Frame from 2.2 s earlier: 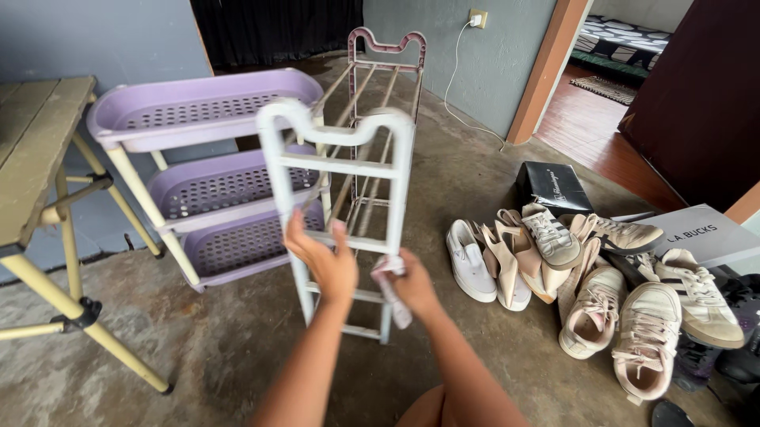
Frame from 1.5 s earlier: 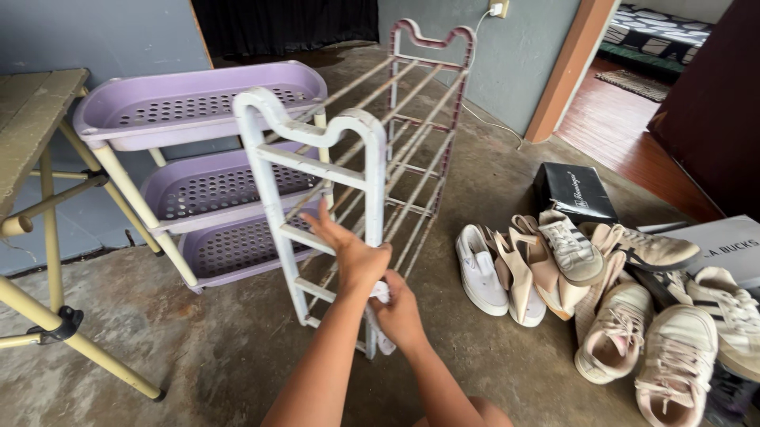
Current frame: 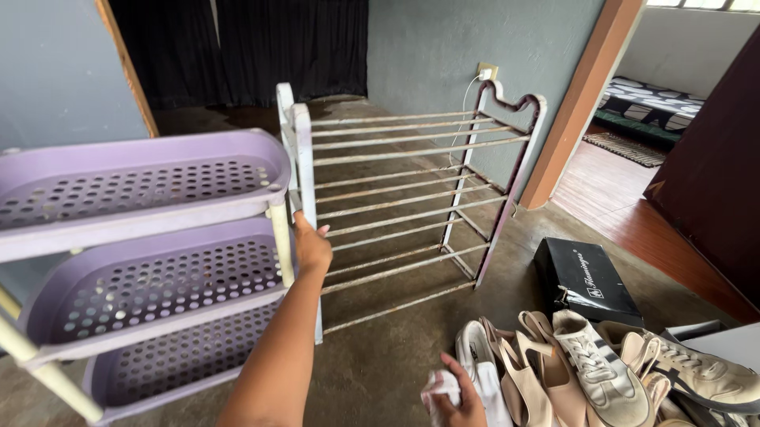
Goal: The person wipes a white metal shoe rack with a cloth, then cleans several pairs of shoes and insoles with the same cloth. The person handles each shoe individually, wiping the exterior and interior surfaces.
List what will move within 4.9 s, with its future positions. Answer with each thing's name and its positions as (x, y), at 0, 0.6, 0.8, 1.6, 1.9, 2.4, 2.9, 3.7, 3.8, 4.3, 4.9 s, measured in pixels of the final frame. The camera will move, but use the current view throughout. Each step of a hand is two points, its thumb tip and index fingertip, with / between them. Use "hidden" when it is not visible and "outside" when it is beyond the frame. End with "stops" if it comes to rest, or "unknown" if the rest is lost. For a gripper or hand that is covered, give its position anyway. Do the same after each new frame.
white patterned cloth: (441, 391) (453, 423) outside outside outside outside outside outside outside outside outside
white sneaker with black stripes: (597, 368) (597, 368) (597, 368) (597, 368) (597, 368) (610, 364) (610, 395) outside outside outside outside
left hand: (319, 229)/(305, 212) (392, 339)/(378, 317) outside outside outside (385, 426)/(381, 426) outside outside outside outside outside
right hand: (433, 389)/(443, 356) (459, 417)/(465, 402) outside outside outside (634, 402)/(628, 406) outside outside outside outside outside

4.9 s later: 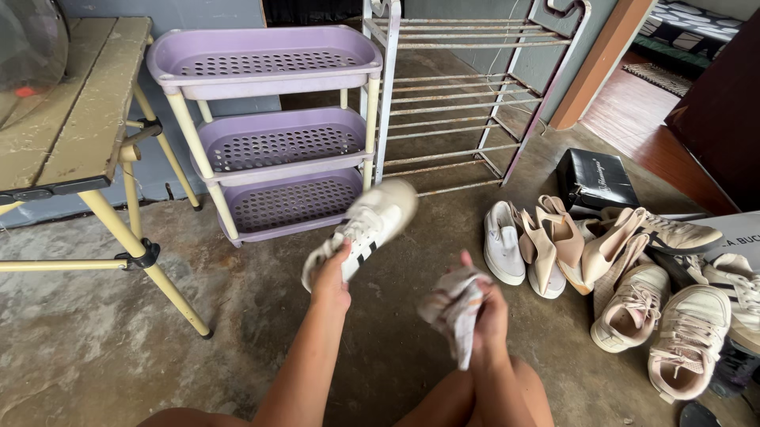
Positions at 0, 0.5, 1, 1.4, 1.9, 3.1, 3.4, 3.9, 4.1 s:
white patterned cloth: (456, 306) (418, 254) (419, 253) (445, 240) (451, 229) (449, 223) (395, 241) (407, 244) (402, 238)
white sneaker with black stripes: (361, 232) (395, 236) (391, 248) (379, 254) (381, 254) (372, 258) (368, 257) (386, 261) (379, 261)
left hand: (348, 242)/(335, 242) (418, 268)/(416, 259) (400, 261)/(405, 264) (391, 266)/(394, 265) (387, 269)/(389, 270) (385, 284)/(383, 269) (379, 289)/(378, 267) (389, 292)/(386, 268) (385, 290)/(381, 269)
right hand: (477, 281)/(459, 262) (434, 266)/(425, 241) (440, 257)/(417, 241) (464, 254)/(457, 223) (466, 233)/(460, 210) (457, 238)/(466, 209) (396, 282)/(367, 262) (405, 277)/(380, 257) (419, 262)/(401, 244)

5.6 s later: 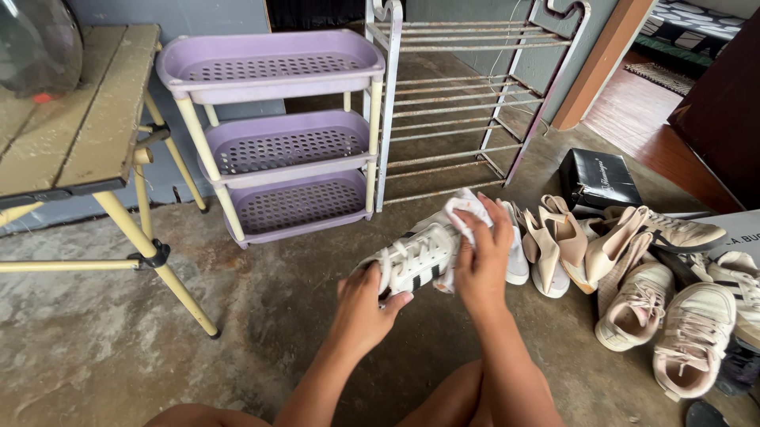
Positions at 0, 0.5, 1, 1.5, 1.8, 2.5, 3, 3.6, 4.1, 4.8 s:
white patterned cloth: (464, 219) (416, 244) (396, 239) (411, 211) (460, 172) (432, 230) (378, 285) (440, 240) (438, 238) (394, 254)
white sneaker with black stripes: (413, 255) (431, 234) (415, 228) (393, 238) (396, 236) (377, 212) (361, 210) (381, 265) (382, 248) (384, 248)
left hand: (406, 295)/(385, 264) (410, 270)/(399, 253) (398, 271)/(384, 249) (389, 277)/(375, 258) (383, 276)/(368, 261) (369, 238)/(365, 230) (346, 228)/(340, 231) (371, 213)/(400, 213) (379, 220)/(369, 210) (365, 193)/(362, 190)
right hand: (468, 240)/(459, 214) (437, 275)/(419, 248) (419, 280)/(389, 249) (424, 234)/(389, 214) (477, 203)/(458, 171) (445, 237)/(441, 193) (410, 293)/(376, 273) (402, 238)/(383, 219) (455, 257)/(441, 219) (425, 263)/(399, 241)

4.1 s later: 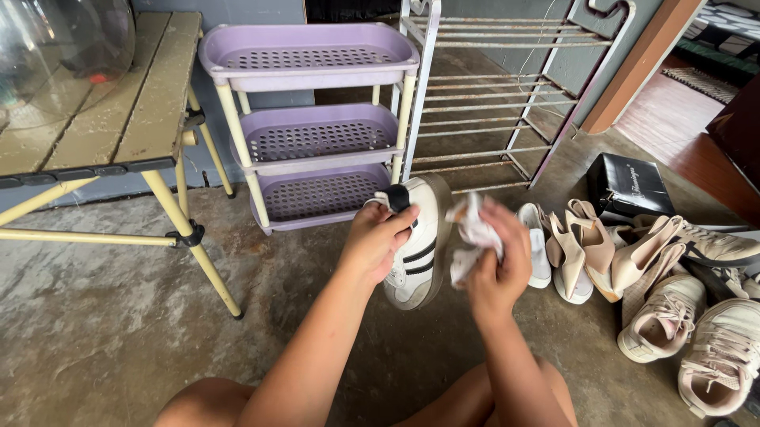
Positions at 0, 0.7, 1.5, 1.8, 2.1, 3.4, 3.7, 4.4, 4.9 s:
white patterned cloth: (473, 235) (425, 248) (468, 251) (473, 234) (474, 250) (442, 240) (416, 240) (422, 197) (449, 170)
white sneaker with black stripes: (413, 242) (412, 243) (429, 225) (431, 228) (407, 215) (402, 227) (393, 212) (402, 212) (407, 217)
left hand: (412, 214)/(403, 204) (396, 187)/(394, 184) (420, 194)/(424, 199) (436, 207)/(409, 195) (390, 188)/(368, 191) (397, 215)/(387, 198) (388, 198)/(374, 190) (363, 237)/(374, 231) (381, 247)/(391, 236)
right hand: (488, 255)/(478, 216) (455, 260)/(432, 236) (467, 280)/(462, 260) (480, 259)/(470, 238) (484, 273)/(468, 255) (461, 252)/(441, 230) (438, 279)/(410, 249) (428, 241)/(402, 208) (455, 202)/(446, 163)

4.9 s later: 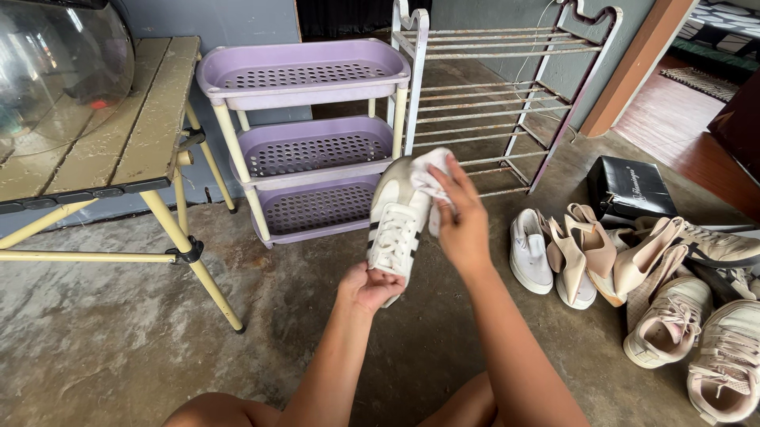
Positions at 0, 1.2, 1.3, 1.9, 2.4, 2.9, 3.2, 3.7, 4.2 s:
white patterned cloth: (432, 178) (417, 258) (410, 251) (462, 306) (454, 339) (409, 333) (427, 332) (448, 299) hidden
white sneaker with black stripes: (398, 225) (366, 228) (364, 222) (403, 255) (408, 302) (332, 292) (314, 289) (402, 258) (713, 332)
left hand: (373, 256)/(383, 245) (359, 248)/(360, 238) (364, 244)/(369, 230) (386, 264)/(393, 263) (407, 317)/(404, 309) (322, 282)/(325, 265) (303, 288)/(315, 267) (394, 262)/(397, 246) (697, 355)/(702, 332)
right hand: (441, 209)/(429, 171) (438, 286)/(427, 267) (420, 287)/(412, 268) (483, 289)/(472, 286) (442, 319)/(448, 295) (395, 321)/(403, 287) (417, 314)/(426, 292) (443, 291)/(442, 265) (657, 381)/(749, 352)

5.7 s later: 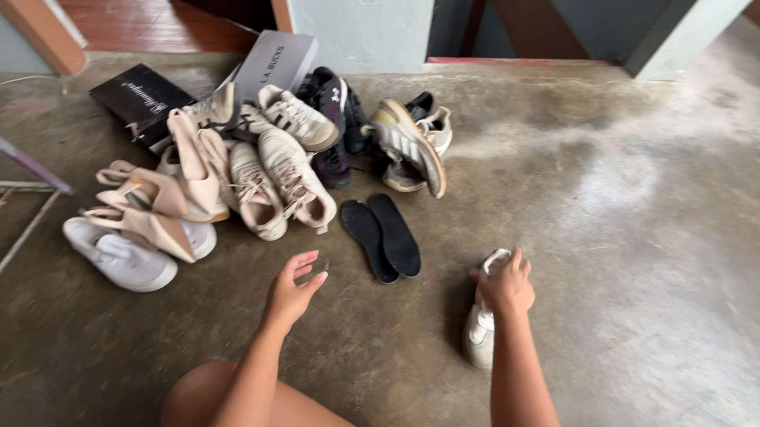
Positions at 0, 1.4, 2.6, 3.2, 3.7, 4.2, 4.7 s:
white patterned cloth: hidden (430, 284) (264, 285) (404, 223) (315, 262) (393, 229) (428, 284)
black insole: (395, 235) (343, 269) (302, 242) (310, 263) (305, 295) (306, 244) (413, 237)
left hand: (324, 275)/(317, 254) (292, 287)/(293, 281) (299, 309)/(282, 274) (293, 319)/(298, 276) (298, 312)/(294, 305) (287, 304)/(272, 292) (314, 321)/(300, 300)
right hand: (471, 274)/(518, 248) (407, 254)/(406, 246) (281, 291)/(264, 282) (416, 209)/(415, 208) (317, 262)/(308, 251) (403, 205)/(394, 205) (412, 249)/(415, 252)

